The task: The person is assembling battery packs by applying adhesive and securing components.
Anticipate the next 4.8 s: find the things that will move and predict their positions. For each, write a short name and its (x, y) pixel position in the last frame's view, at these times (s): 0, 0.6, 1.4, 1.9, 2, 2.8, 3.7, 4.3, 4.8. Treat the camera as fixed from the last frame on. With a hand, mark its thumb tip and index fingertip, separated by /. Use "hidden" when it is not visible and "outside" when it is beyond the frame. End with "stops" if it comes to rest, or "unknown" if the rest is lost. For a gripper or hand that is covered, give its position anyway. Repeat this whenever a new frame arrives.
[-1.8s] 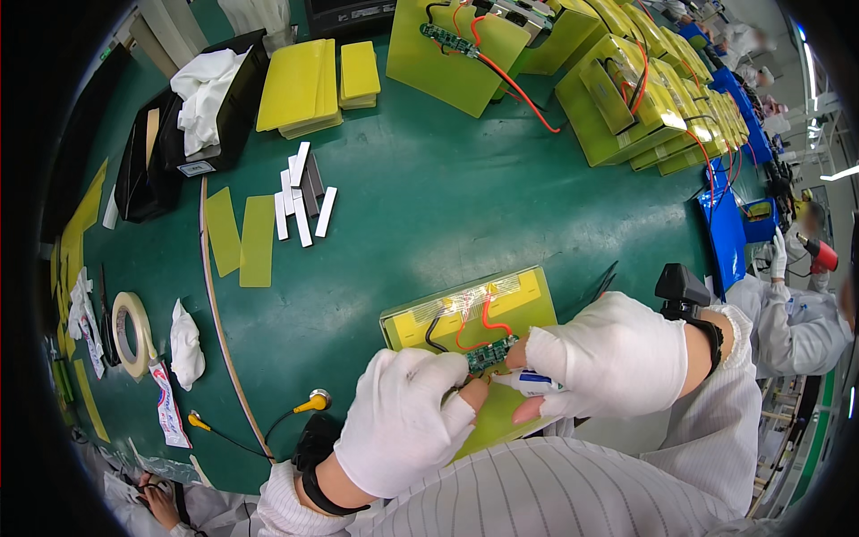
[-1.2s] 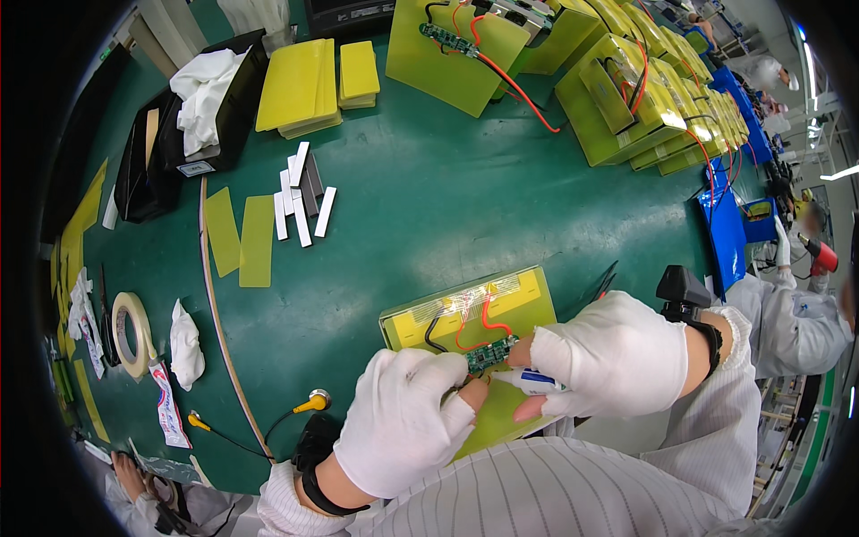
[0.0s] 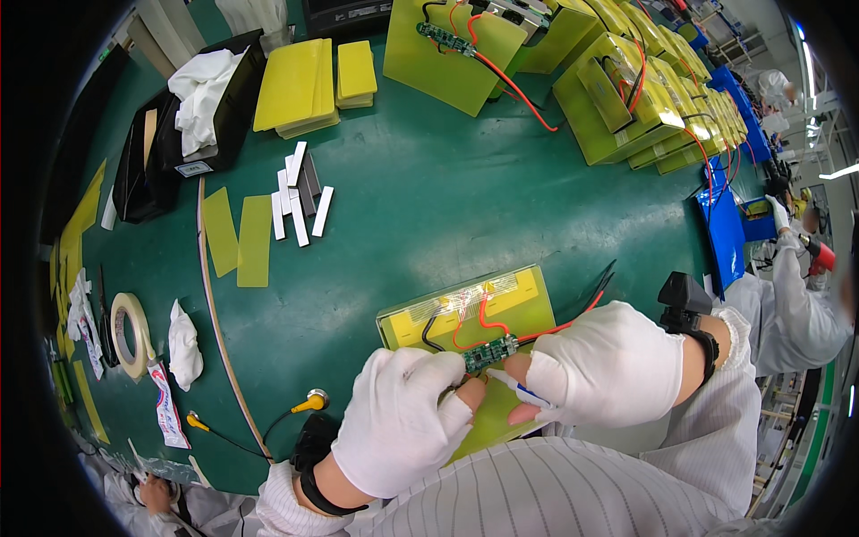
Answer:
small white and blue glue tube: (526, 393) (508, 390) (531, 401) (521, 402) (521, 402) (521, 401) (536, 402) (559, 400) (613, 365)
left hand: (465, 401)/(466, 391) (458, 404)/(466, 391) (463, 401)/(467, 390) (460, 402)/(466, 390) (459, 403)/(466, 390) (462, 401)/(468, 388) (456, 404)/(466, 393) (459, 398)/(460, 392) (474, 390)/(480, 378)
right hand: (520, 411)/(547, 374) (545, 396)/(537, 384) (531, 424)/(499, 363) (522, 426)/(489, 366) (522, 426)/(489, 366) (520, 425)/(494, 366) (533, 435)/(517, 377) (545, 426)/(538, 381) (580, 407)/(597, 346)

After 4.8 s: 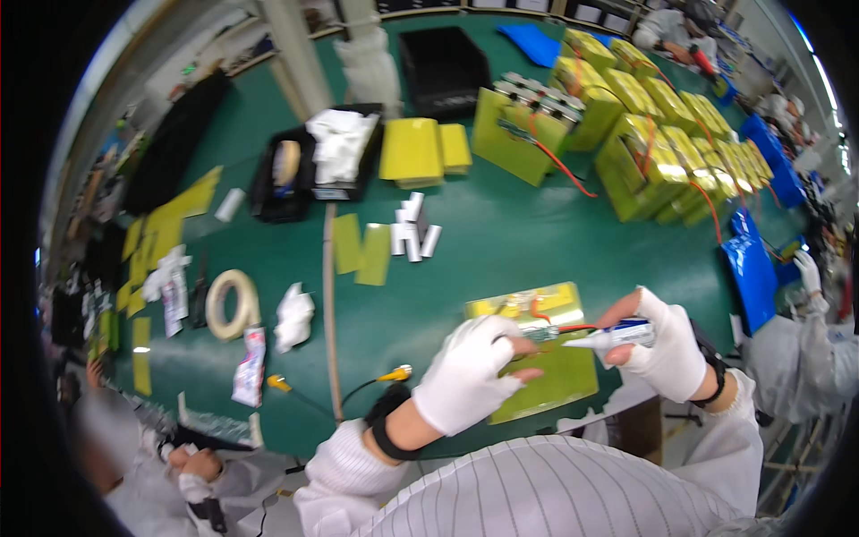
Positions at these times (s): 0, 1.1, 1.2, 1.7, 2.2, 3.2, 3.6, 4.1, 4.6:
small white and blue glue tube: (617, 336) (571, 414) (559, 419) (556, 417) (534, 437) (591, 411) (599, 374) (492, 441) (421, 438)
crumpled white wiping cloth: (294, 317) (439, 397) (457, 407) (488, 437) (487, 439) (331, 374) (282, 287) stops
left hand: (524, 369)/(529, 351) (421, 416)/(444, 398) (439, 427)/(457, 405) (453, 458)/(487, 421) (496, 444)/(489, 427) (344, 389)/(302, 350) (282, 307)/(248, 276) (494, 465)/(470, 395) (415, 463)/(421, 420)
right hand: (594, 362)/(607, 326) (581, 434)/(572, 402) (556, 441)/(549, 410) (538, 453)/(536, 418) (525, 468)/(531, 431) (637, 396)/(578, 409) (623, 390)/(592, 357) (502, 450)/(466, 427) (460, 497)/(439, 424)

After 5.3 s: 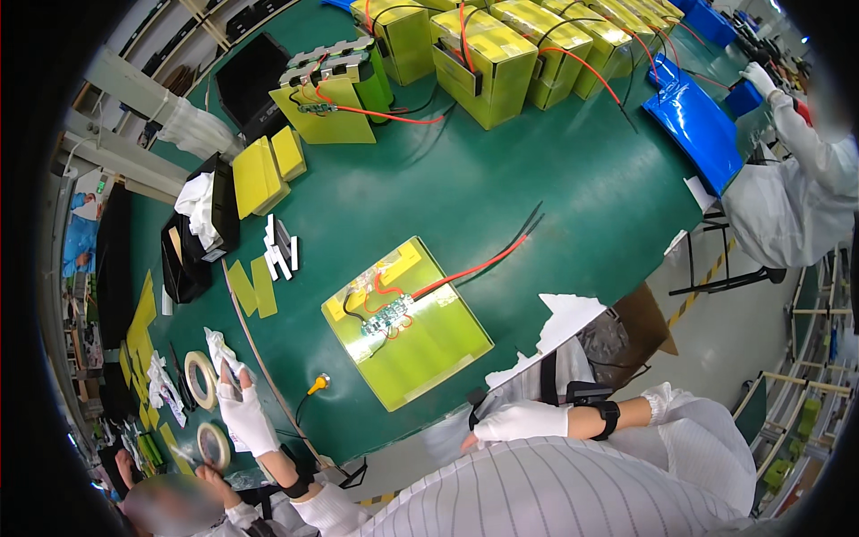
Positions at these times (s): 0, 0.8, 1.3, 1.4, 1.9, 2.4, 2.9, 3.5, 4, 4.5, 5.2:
translucent yellowish tape roll: (213, 446) (213, 446) (213, 446) (213, 446) (217, 433) (208, 452) (236, 484) (283, 479) (341, 461) (374, 465) (360, 457)
left hand: (241, 373)/(225, 361) (243, 364)/(221, 358) (246, 374)/(216, 372) (227, 397)/(212, 393) (236, 433)/(224, 429) (225, 453)/(219, 455) (265, 517)/(249, 486) (326, 507)/(305, 504) (364, 486)/(352, 478) (371, 506)/(346, 458) (414, 476)/(399, 467)
right hand: (489, 448)/(471, 444) (490, 450)/(484, 434) (491, 439)/(483, 429) (491, 440)/(484, 429) (488, 452)/(478, 438) (489, 450)/(480, 438) (466, 468)/(457, 459) (462, 466)/(450, 463) (423, 500)/(392, 466) (422, 471)/(406, 466) (432, 488)/(403, 464)

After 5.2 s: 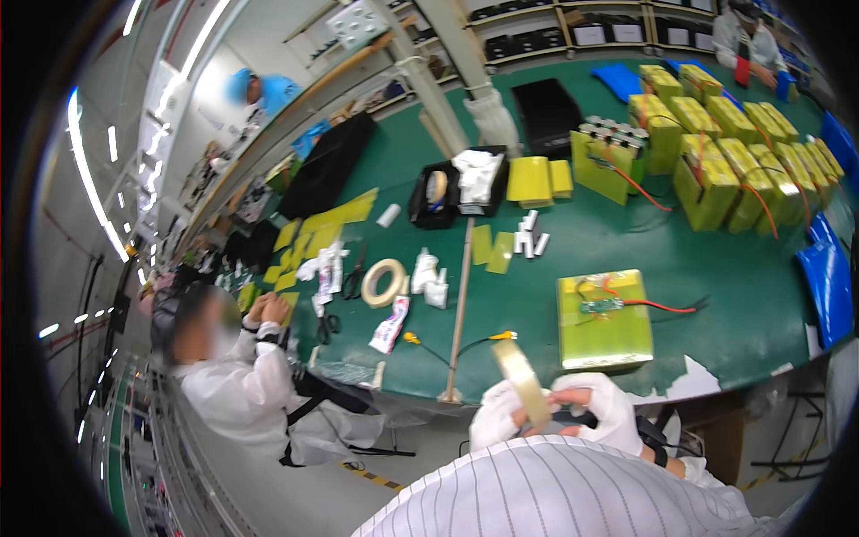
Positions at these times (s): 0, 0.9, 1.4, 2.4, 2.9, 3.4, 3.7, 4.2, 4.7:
translucent yellowish tape roll: (521, 385) (538, 392) (539, 371) (360, 314) (359, 319) stops
black-handled scissors with white blades: (325, 321) (325, 321) (325, 321) (325, 321) (325, 321) (325, 321) (321, 313) (334, 309) (595, 363)
left hand: (545, 423)/(550, 402) (553, 432)/(545, 389) (547, 409)/(554, 397) (363, 316)/(361, 307) (350, 284)/(346, 285) (355, 283)/(345, 282) (337, 321)/(328, 326) (353, 331)/(344, 319) (564, 434)/(556, 377)
right hand: (553, 437)/(558, 399) (553, 435)/(549, 416) (568, 418)/(572, 390) (581, 424)/(577, 412) (572, 425)/(567, 417) (565, 423)/(560, 419) (567, 422)/(562, 418) (565, 410)/(556, 401) (546, 431)/(548, 401)

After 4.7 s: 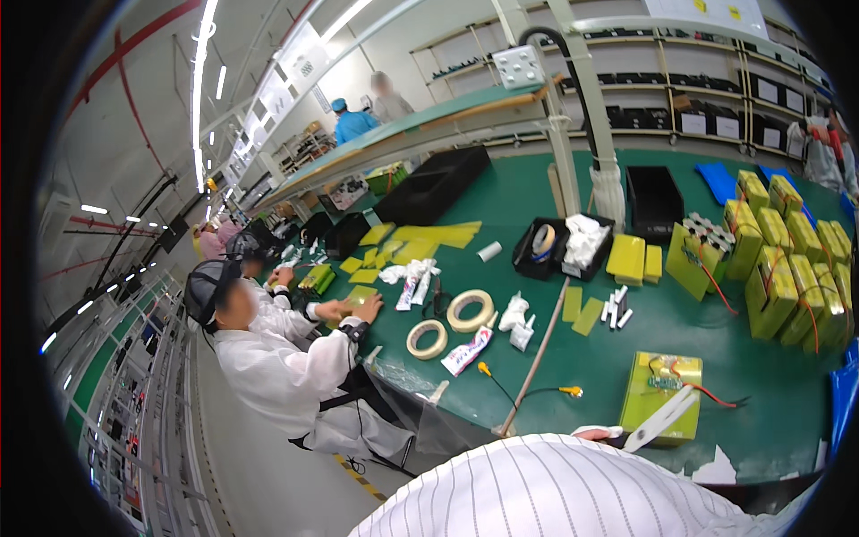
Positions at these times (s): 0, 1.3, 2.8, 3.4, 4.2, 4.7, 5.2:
translucent yellowish tape roll: (427, 340) (577, 438) outside outside stops
black-handled scissors with white blades: (650, 428) (664, 425) (649, 493) (663, 492) (697, 510) (687, 505) (685, 507)
left hand: (601, 488)/(609, 436) (584, 460)/(577, 441) (662, 520)/(660, 517) (657, 518)/(656, 509) (660, 502)/(661, 495) (663, 499)/(668, 495) (663, 507)/(668, 498)
right hand: (587, 481)/(595, 456) (614, 453)/(621, 435) (669, 494)/(681, 487) (686, 488)/(702, 478) (710, 529)/(737, 518) (701, 523)/(730, 513) (702, 522)/(729, 514)

